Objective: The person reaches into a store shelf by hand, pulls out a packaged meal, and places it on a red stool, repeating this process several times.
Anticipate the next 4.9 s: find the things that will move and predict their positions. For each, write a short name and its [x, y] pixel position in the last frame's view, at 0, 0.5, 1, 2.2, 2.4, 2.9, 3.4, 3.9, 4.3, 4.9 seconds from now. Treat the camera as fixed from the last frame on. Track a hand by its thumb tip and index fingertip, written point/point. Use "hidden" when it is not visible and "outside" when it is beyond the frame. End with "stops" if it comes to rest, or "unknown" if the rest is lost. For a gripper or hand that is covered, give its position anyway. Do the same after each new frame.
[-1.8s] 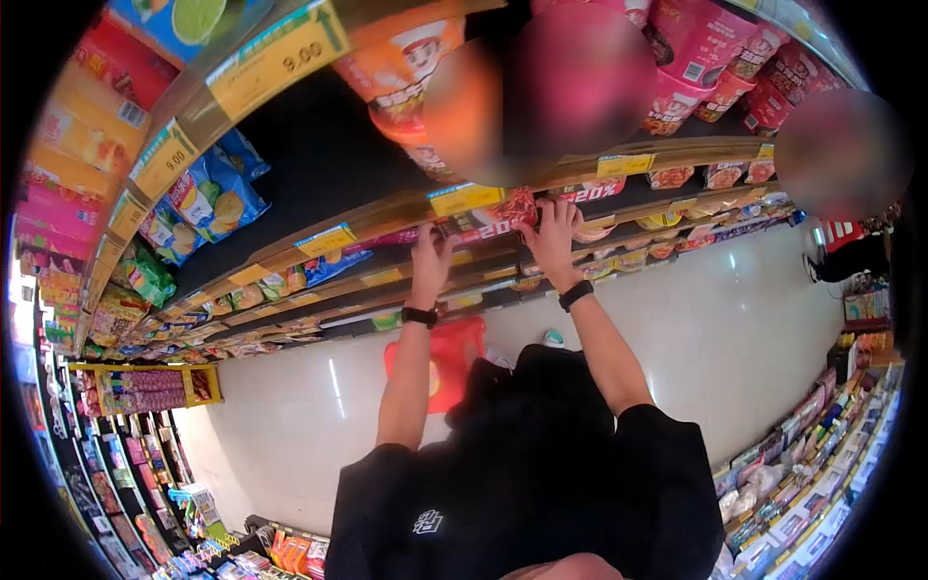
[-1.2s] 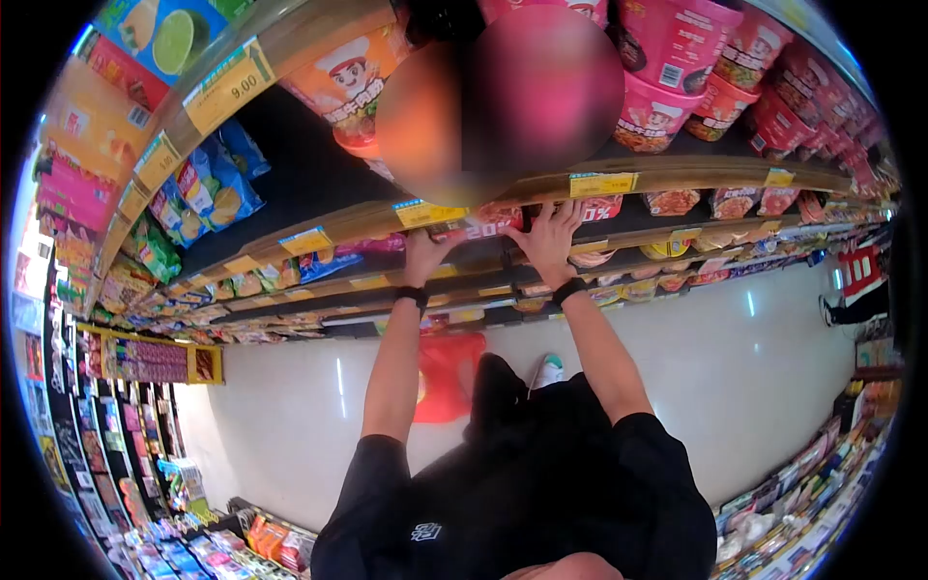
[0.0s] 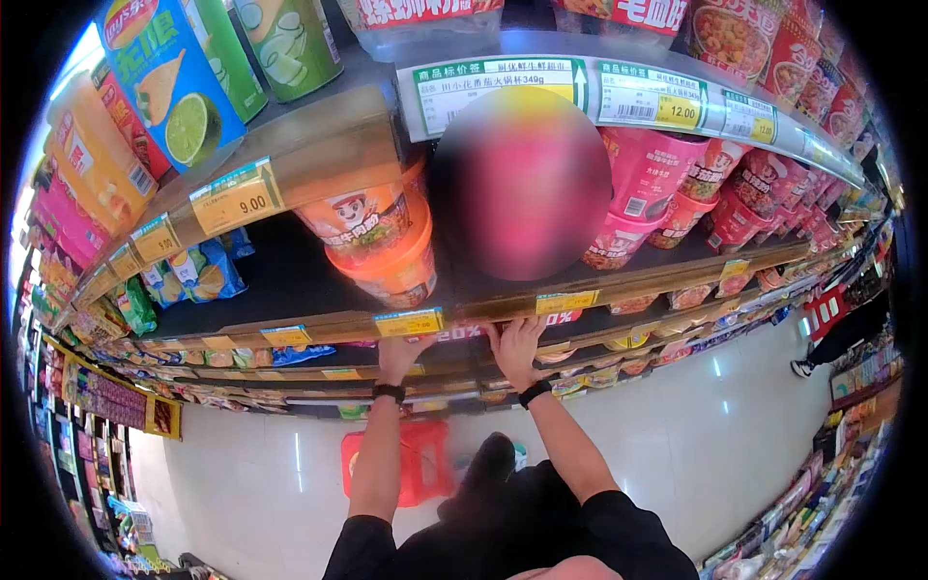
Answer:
black and red shredded pork rice box: [455, 331] [454, 332] [457, 333] hidden hidden hidden hidden hidden hidden [425, 334]
black and red shredded pork rice box: [558, 316] [558, 316] [558, 316] hidden hidden [545, 338] [578, 364] [563, 393] [523, 409] [389, 455]
left hand: [435, 337]/[418, 325] [435, 335]/[423, 327] [434, 337]/[421, 330] [451, 367]/[433, 353] [504, 360]/[486, 333] [531, 337]/[512, 318] [559, 385]/[535, 357] [518, 403]/[513, 394] [464, 413]/[481, 409] [384, 466]/[363, 462]
right hand: [487, 324]/[520, 306] [483, 324]/[519, 305] [493, 327]/[519, 307] [566, 318]/[582, 303] [566, 317]/[581, 304] [582, 318]/[589, 311] [639, 343]/[610, 335] [611, 363]/[586, 365] [560, 386]/[550, 377] [395, 458]/[387, 432]

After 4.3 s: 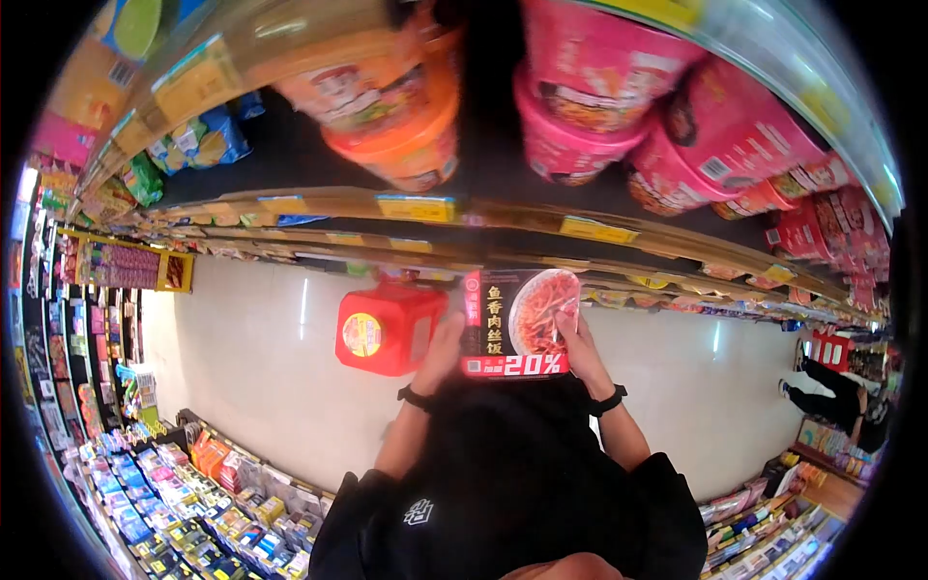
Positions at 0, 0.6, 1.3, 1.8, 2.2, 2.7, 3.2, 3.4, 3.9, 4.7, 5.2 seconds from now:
black and red shredded pork rice box: hidden [437, 217] [437, 217] [437, 217] [437, 217] [457, 223] [476, 228] [482, 243] [456, 271] [352, 327] [357, 336]
black and red shredded pork rice box: [521, 322] [369, 334] [343, 337] [353, 330] [348, 327] [348, 327] [348, 327] [348, 327] hidden hidden hidden
left hand: [459, 312]/[478, 311] [371, 344]/[353, 334] [359, 353]/[354, 359] [375, 362]/[375, 366] [392, 347]/[396, 346] [419, 252]/[409, 233] [437, 223]/[430, 206] [437, 229]/[432, 211] [412, 288]/[398, 253] [331, 346]/[330, 343] [338, 357]/[339, 357]
right hand: [564, 313]/[558, 297] [382, 340]/[380, 309] [348, 326]/[357, 314] [361, 336]/[364, 320] [443, 305]/[441, 299] [503, 224]/[513, 213] [496, 230]/[501, 219] [489, 252]/[512, 220] [470, 302]/[500, 255] [351, 334]/[347, 301] [354, 340]/[352, 307]

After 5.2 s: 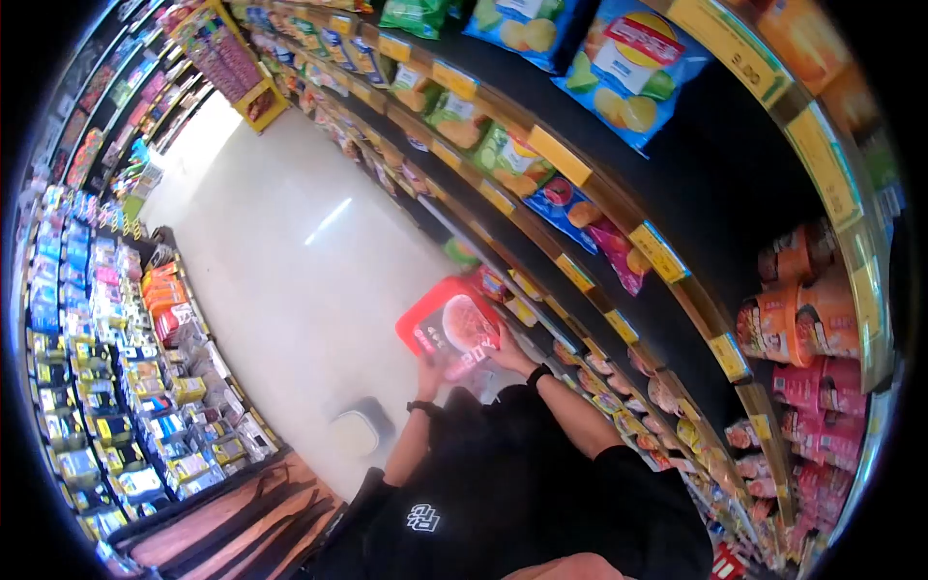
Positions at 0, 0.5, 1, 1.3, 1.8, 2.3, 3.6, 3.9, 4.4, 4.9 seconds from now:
black and red spicy chicken rice box: hidden hidden hidden hidden hidden hidden [592, 369] [523, 364] [454, 332] [462, 336]
left hand: [445, 351]/[439, 347] [429, 342]/[413, 340] [505, 343]/[480, 330] [658, 349]/[659, 325] [658, 309]/[656, 300] [666, 327]/[666, 321] [571, 393]/[549, 353] [512, 393]/[484, 370] [446, 352]/[441, 340] [449, 351]/[437, 339]
right hand: [481, 350]/[495, 316] [583, 379]/[584, 352] [709, 364]/[711, 361] [708, 348]/[714, 343] [682, 345]/[688, 338] [695, 366]/[701, 360] [612, 394]/[624, 371] [549, 374]/[553, 352] [489, 337]/[489, 316] [504, 347]/[504, 322]

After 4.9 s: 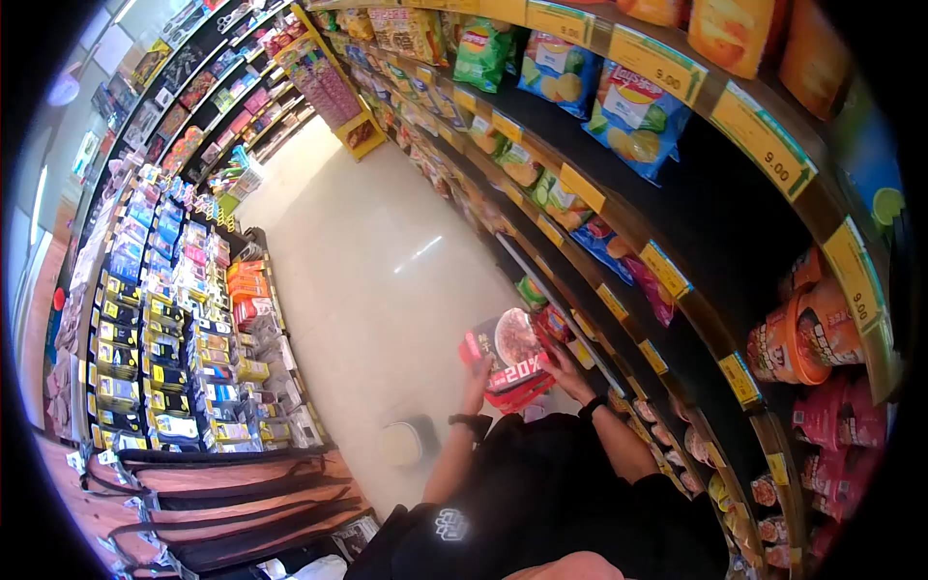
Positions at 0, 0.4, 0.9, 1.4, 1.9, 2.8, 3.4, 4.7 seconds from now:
black and red spicy chicken rice box: hidden hidden hidden hidden hidden [725, 432] [687, 399] [501, 351]
left hand: [490, 358]/[485, 350] [482, 365]/[450, 368] [637, 403]/[638, 383] [726, 405]/[728, 393] [713, 400]/[712, 392] [725, 423]/[732, 401] [644, 414]/[654, 382] [467, 362]/[470, 355]
right hand: [540, 363]/[546, 344] [576, 376]/[578, 360] [703, 417]/[701, 408] [742, 448]/[748, 442] [739, 446]/[744, 441] [741, 449]/[740, 448] [714, 421]/[714, 414] [538, 359]/[544, 346]

